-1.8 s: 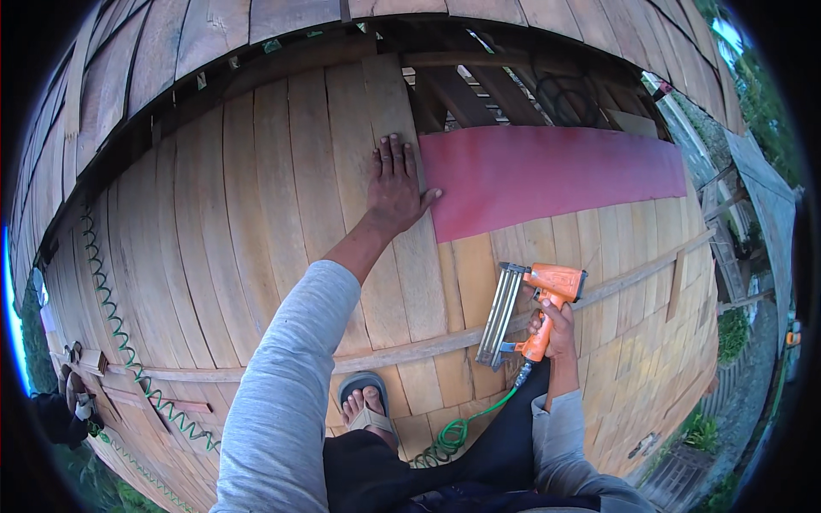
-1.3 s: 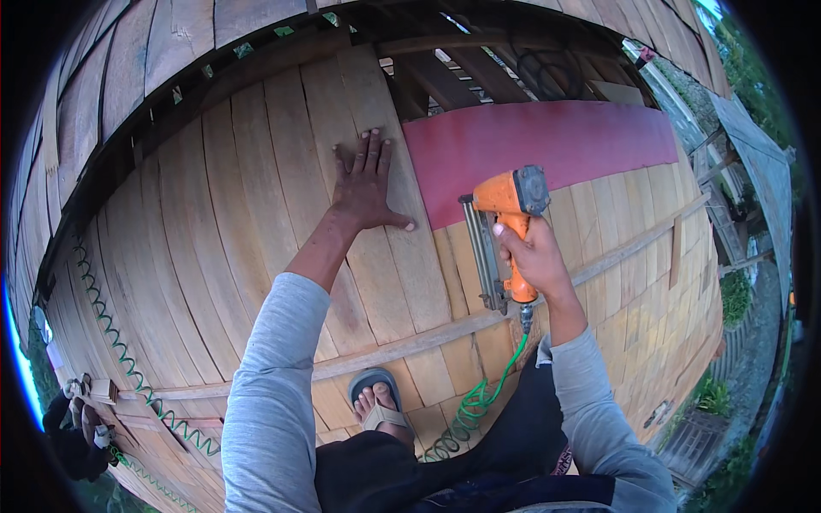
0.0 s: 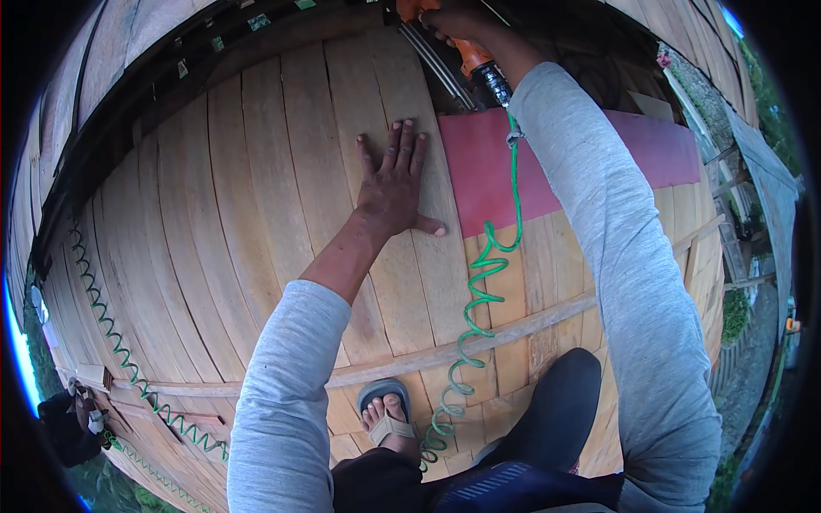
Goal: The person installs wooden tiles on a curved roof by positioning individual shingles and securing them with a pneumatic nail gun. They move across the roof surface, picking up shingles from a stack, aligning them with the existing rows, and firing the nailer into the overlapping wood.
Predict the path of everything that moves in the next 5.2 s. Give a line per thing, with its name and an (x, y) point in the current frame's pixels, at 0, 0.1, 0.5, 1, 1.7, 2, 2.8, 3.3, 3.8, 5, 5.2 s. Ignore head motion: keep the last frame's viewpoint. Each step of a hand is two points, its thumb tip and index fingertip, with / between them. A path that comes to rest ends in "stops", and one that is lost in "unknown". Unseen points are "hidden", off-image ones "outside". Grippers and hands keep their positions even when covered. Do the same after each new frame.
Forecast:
orange pneumatic nail gun: (444, 35) (435, 37) (423, 53) (531, 262) (488, 274) (447, 291) (590, 227) (596, 226) (569, 224) stops
coiled black cable: (581, 79) (581, 79) (581, 79) (581, 79) (581, 79) (581, 79) (581, 79) (581, 79) (582, 73) outside (431, 20)
left hand: (441, 232)/(418, 133) (434, 229)/(413, 136) (437, 232)/(412, 134) (419, 204)/(412, 131) (428, 204)/(419, 136) (392, 174)/(406, 141) (390, 194)/(406, 146) (403, 208)/(404, 148) (423, 209)/(410, 151) (430, 213)/(414, 153) (442, 212)/(427, 152)
right hand: (419, 21)/outside (415, 20)/outside (374, 17)/(365, 8) (517, 255)/(517, 237) (484, 270)/(489, 245) (458, 289)/(463, 271) (587, 212)/(594, 206) (566, 218)/(593, 196) (570, 93)/(572, 88) outside (393, 29)/(405, 22)

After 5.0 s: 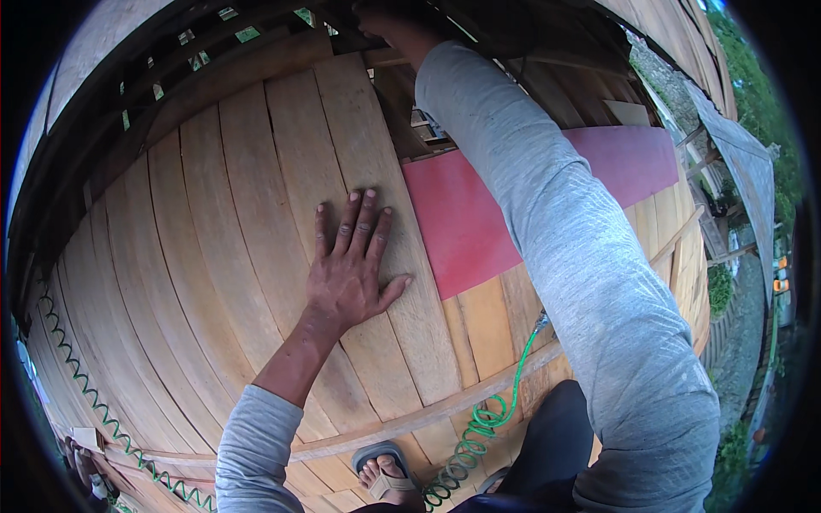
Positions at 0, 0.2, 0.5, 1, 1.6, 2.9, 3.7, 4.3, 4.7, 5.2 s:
coiled black cable: (353, 15) (394, 44) (418, 72) (389, 76) (402, 96) (315, 23) (330, 37) (333, 45) hidden hidden
right hand: (346, 22)/(355, 9) (351, 57)/(364, 48) (461, 115)/(469, 104) (429, 121)/(441, 43) (444, 145)/(429, 80) (331, 20)/(329, 7) (401, 33)/(407, 25) (403, 53)/(402, 36) (347, 159)/(320, 64) outside

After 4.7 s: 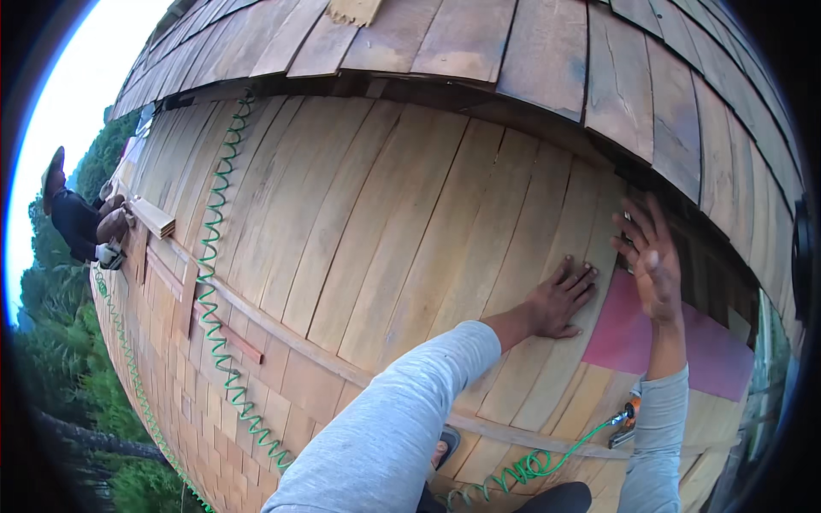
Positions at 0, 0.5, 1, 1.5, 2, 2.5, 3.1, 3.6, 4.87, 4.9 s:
left hand: (578, 330)/(594, 285) (591, 327)/(607, 281) (588, 331)/(604, 283) (513, 414)/(480, 403) outside/(199, 501) outside outside (103, 300)/(123, 322) (306, 13)/(327, 44) (303, 14)/(326, 46)
right hand: (654, 254)/(643, 196) (730, 191)/(702, 167) (727, 205)/(716, 185) (704, 257)/(680, 267) (632, 381)/(625, 375) (680, 497)/(685, 469) (699, 332)/(686, 316) outside/(495, 35) unknown

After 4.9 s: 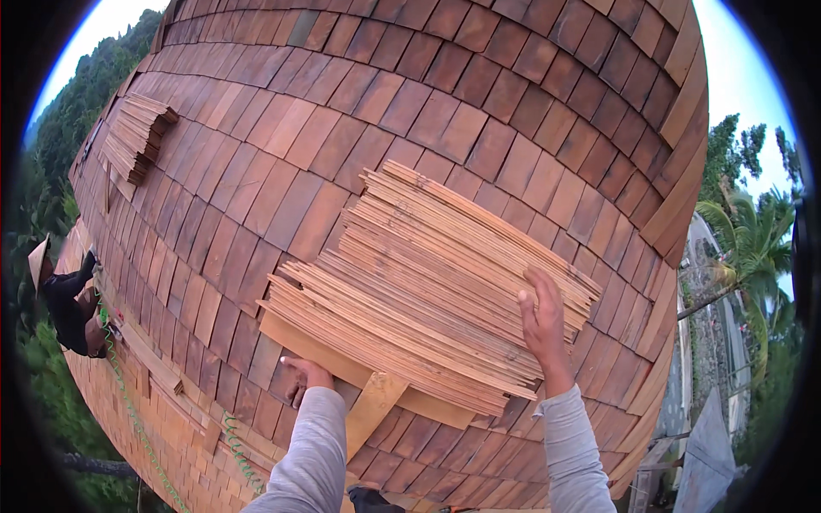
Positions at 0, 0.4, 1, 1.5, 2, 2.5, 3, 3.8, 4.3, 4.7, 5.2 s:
left hand: (288, 348)/(302, 351) (289, 359)/(309, 359) (293, 369)/(306, 376) (288, 400)/(301, 401) (285, 452)/(297, 452) (289, 342)/(303, 357) (261, 360)/(284, 371) (462, 307)/(432, 266) (457, 309)/(426, 266) (448, 309)/(418, 265) unknown
right hand: (519, 290)/(529, 271) (498, 241)/(519, 230) (512, 231)/(525, 232) (505, 221)/(524, 221) (493, 229)/(513, 218) (520, 240)/(542, 226) (509, 240)/(532, 230) (496, 236)/(521, 211) (492, 234)/(512, 225) (489, 229)/(511, 222) (483, 230)/(509, 222)

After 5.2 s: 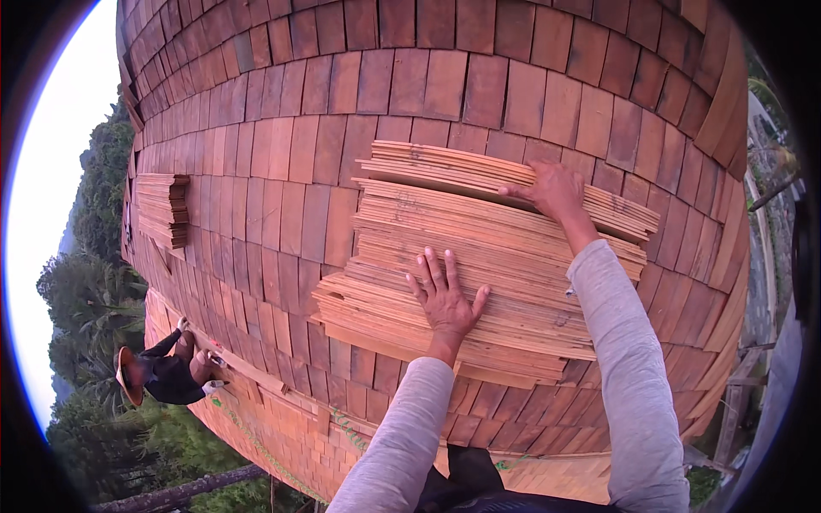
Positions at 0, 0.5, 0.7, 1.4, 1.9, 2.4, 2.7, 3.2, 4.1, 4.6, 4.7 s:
bundle of wooden shingles: (516, 177) (530, 170) (510, 170) (516, 163) (516, 163) (537, 156) (589, 247) (508, 425) (447, 474) (379, 480) (375, 502)
right hand: (498, 192)/(532, 167) (515, 202)/(530, 150) (503, 195)/(516, 151) (557, 190)/(546, 145) (554, 189)/(546, 148) (596, 184)/(586, 138) (641, 337)/(659, 269) (537, 480)/(542, 449) (484, 505)/(493, 483) (433, 496)/(440, 464) (445, 495)/(458, 466)

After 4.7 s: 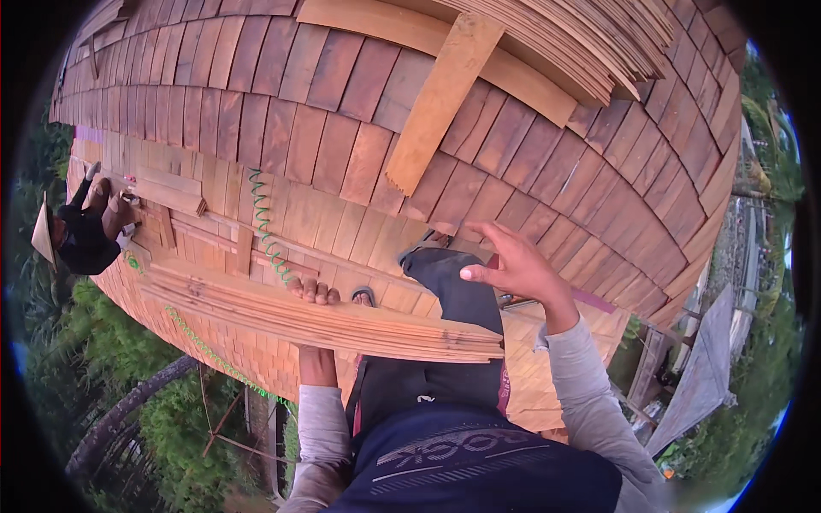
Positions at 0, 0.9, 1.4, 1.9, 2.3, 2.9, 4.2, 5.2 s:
bundle of wooden shingles: (321, 318) (209, 371) (231, 382) (434, 436) (456, 496) (457, 433) (523, 409) (532, 413)
left hand: (282, 293)/(296, 294) (127, 434)/(115, 369) (226, 418)/(215, 378) (445, 452)/(436, 406) outside/(456, 496) (403, 449)/(429, 431) (503, 408)/(509, 389) (525, 399)/(525, 395)
right hand: (462, 275)/(472, 226) (417, 411)/(427, 380) (430, 421)/(434, 395) (509, 417)/(519, 400) (540, 420)/(540, 403) (574, 392)/(578, 393) (558, 441)/(542, 410) (539, 434)/(533, 420)

